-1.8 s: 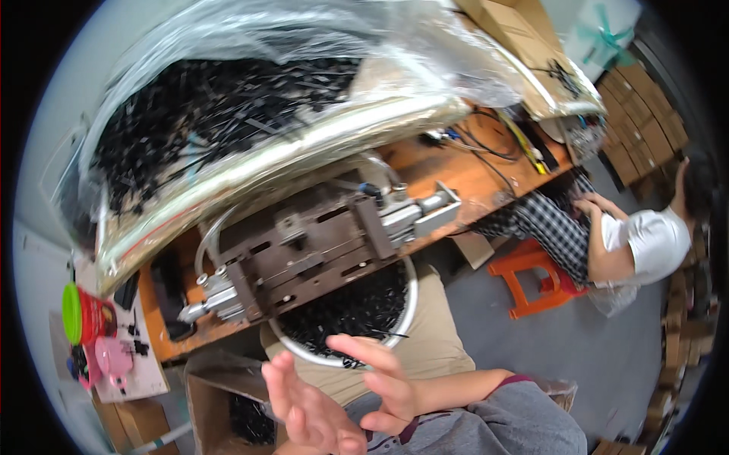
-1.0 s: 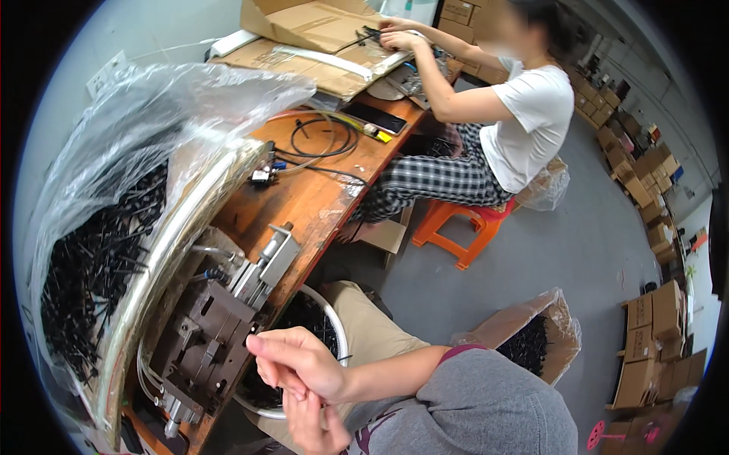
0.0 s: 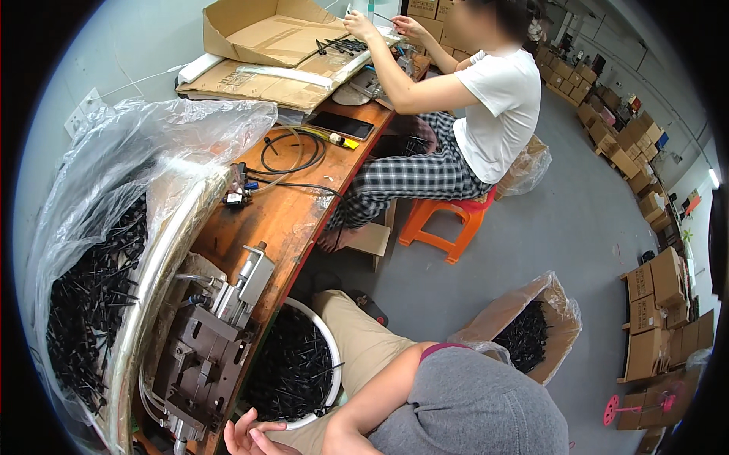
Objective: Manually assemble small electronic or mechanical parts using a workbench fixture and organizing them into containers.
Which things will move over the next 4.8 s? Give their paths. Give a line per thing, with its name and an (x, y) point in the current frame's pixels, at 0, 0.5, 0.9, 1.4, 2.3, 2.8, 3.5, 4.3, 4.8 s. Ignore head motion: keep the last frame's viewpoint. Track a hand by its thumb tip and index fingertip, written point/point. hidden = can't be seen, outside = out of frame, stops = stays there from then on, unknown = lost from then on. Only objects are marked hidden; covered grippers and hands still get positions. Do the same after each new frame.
left hand: (256, 431)/(225, 419) (252, 428)/(228, 414) (239, 452)/(228, 423) (232, 445)/(235, 410) (239, 426)/(240, 394) (239, 421)/(239, 389) (249, 413)/(247, 382) (252, 418)/(247, 386) (262, 423)/(279, 402)
right hand: outside outside outside outside outside outside outside (253, 443)/(262, 438) (272, 452)/(279, 446)

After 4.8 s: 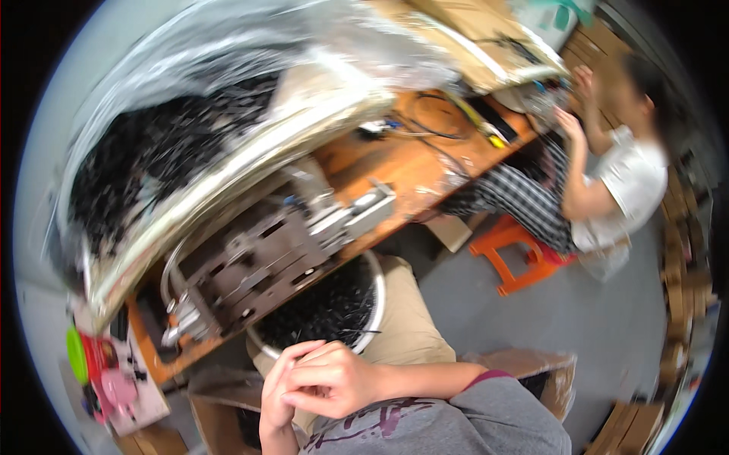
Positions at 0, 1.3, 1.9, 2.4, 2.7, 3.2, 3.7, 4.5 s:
left hand: (291, 359)/(317, 344) (305, 377)/(302, 357) (277, 397)/(264, 384) (277, 429)/(280, 424) (275, 434)/(280, 426) (278, 439)/(283, 431) (288, 435)/(289, 425) (309, 427)/(317, 428)
right hand: (290, 396)/(300, 392) (315, 363)/(327, 375) (247, 343)/(227, 360) (227, 407)/(229, 422) (223, 411)/(230, 429) (233, 425)/(244, 446) (239, 420)/(250, 436) (262, 402)/(274, 415)

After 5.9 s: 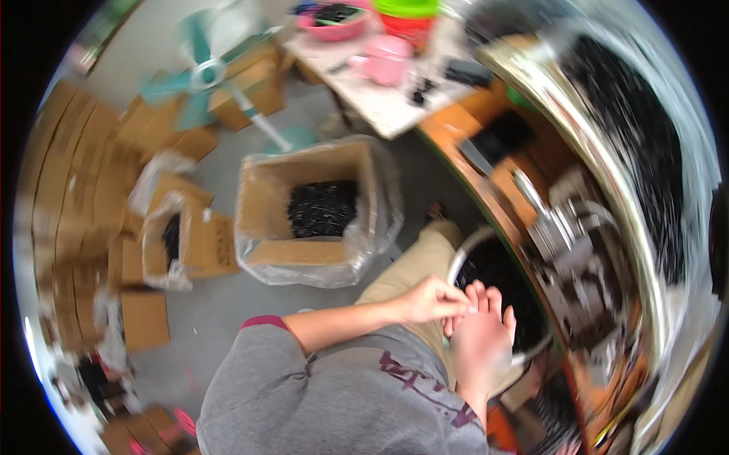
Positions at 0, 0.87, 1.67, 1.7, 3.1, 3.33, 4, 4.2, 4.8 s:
left hand: (466, 312)/(473, 317) (519, 340)/(521, 346) (511, 346)/(517, 346) (512, 346)/(517, 347) (524, 325)/(532, 320) (503, 363)/(527, 331) (508, 357)/(502, 337) (507, 358)/(490, 337) (507, 358)/(484, 339)
right hand: (513, 310)/(492, 292) (518, 360)/(549, 328) (508, 364)/(543, 332) (508, 364)/(543, 333) (498, 350)/(512, 342) (514, 354)/(519, 345) (520, 356)/(517, 347) (522, 358)/(514, 351) (525, 357)/(511, 352)

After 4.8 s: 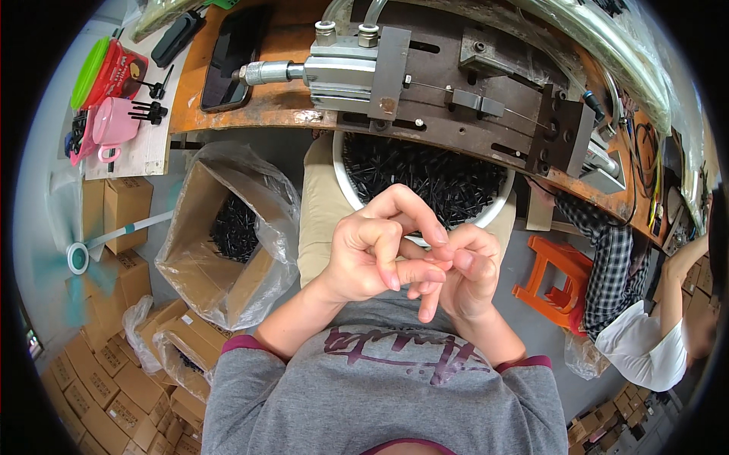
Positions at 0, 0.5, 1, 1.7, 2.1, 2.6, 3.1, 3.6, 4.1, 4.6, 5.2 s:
left hand: (434, 271)/(380, 274) (435, 268)/(383, 275) (434, 272)/(381, 275) (417, 271)/(362, 271) (418, 274)/(363, 274) (409, 266)/(364, 267) (372, 244)/(416, 214) (392, 242)/(441, 218) (459, 284)/(460, 223) (470, 307)/(466, 221) (467, 314)/(466, 221)
right hand: (464, 247)/(436, 257) (462, 245)/(435, 254) (456, 250)/(430, 248) (430, 277)/(438, 255) (428, 276)/(438, 263) (423, 274)/(433, 254) (420, 271)/(423, 246) (410, 270)/(412, 251) (404, 288)/(406, 270) (400, 285)/(400, 266) (402, 286)/(406, 271)

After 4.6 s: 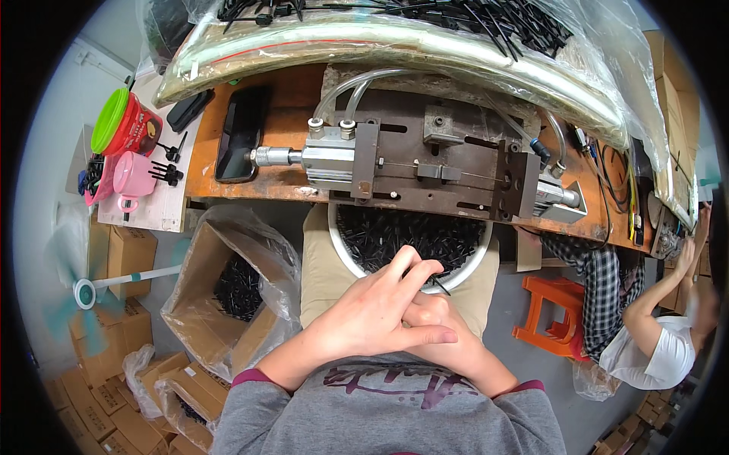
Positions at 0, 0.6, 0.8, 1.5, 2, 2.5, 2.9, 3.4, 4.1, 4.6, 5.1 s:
black plastic stem part: hidden hidden hidden hidden hidden hidden hidden hidden hidden (492, 25) (486, 72)
left hand: (447, 340)/(438, 270) (447, 347)/(439, 270) (444, 347)/(435, 271) (445, 352)/(433, 267) (399, 330)/(425, 237) (404, 323)/(428, 251) (403, 322)/(428, 254) (406, 314)/(421, 249) (401, 296)/(411, 267) (402, 300)/(410, 265) (405, 246)/(406, 210)
right hand: (388, 329)/(387, 313) (391, 331)/(393, 317) (386, 330)/(390, 317) (388, 328)/(387, 313) (401, 313)/(400, 298) (414, 313)/(409, 298) (420, 311)/(408, 298) (420, 303)/(408, 289) (509, 46)/(531, 36) (491, 31)/(503, 26) (527, 85)/(528, 70)

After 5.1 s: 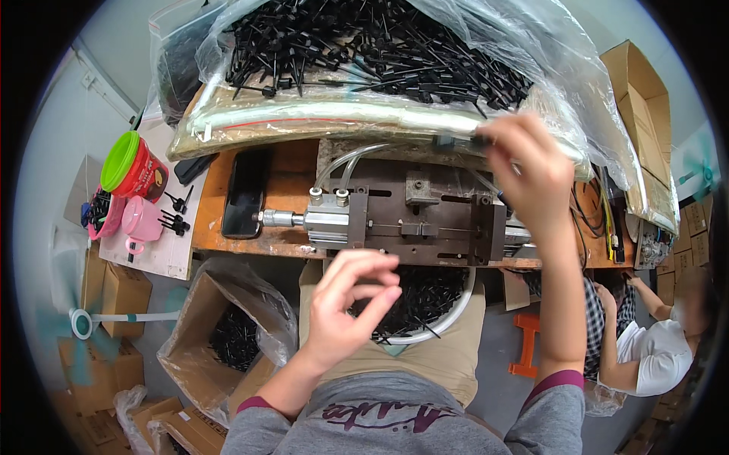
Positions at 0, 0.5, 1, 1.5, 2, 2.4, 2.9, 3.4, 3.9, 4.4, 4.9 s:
black plastic stem part: (458, 141) (432, 286) (422, 222) (422, 222) (422, 222) hidden hidden hidden hidden hidden hidden
black plastic stem part: (481, 141) (445, 289) (482, 288) (468, 241) (454, 240) (423, 223) (424, 218) hidden hidden hidden hidden
black plastic stem part: hidden hidden hidden hidden hidden hidden hidden hidden (418, 56) (415, 275) (422, 263)
black plastic stem part: hidden hidden hidden hidden hidden hidden hidden hidden hidden (445, 298) (454, 328)
left hand: (395, 293)/(395, 263) (427, 313)/(434, 284) (416, 278)/(421, 260) (417, 277)/(422, 260) (416, 281)/(421, 264) (407, 335)/(415, 312) (424, 343)/(424, 325) (421, 354)/(430, 336) (415, 353)/(422, 340) (394, 305)/(394, 272) (415, 306)/(419, 283)
right hand: (492, 147)/(492, 135) (455, 278)/(453, 250) (457, 289)/(486, 253) (443, 289)/(451, 270) (442, 285)/(449, 270) (422, 280)/(425, 266) (421, 279)/(422, 265) (414, 89)/(411, 70) (422, 57)/(424, 46) (424, 266)/(410, 240) (441, 286)/(436, 255)

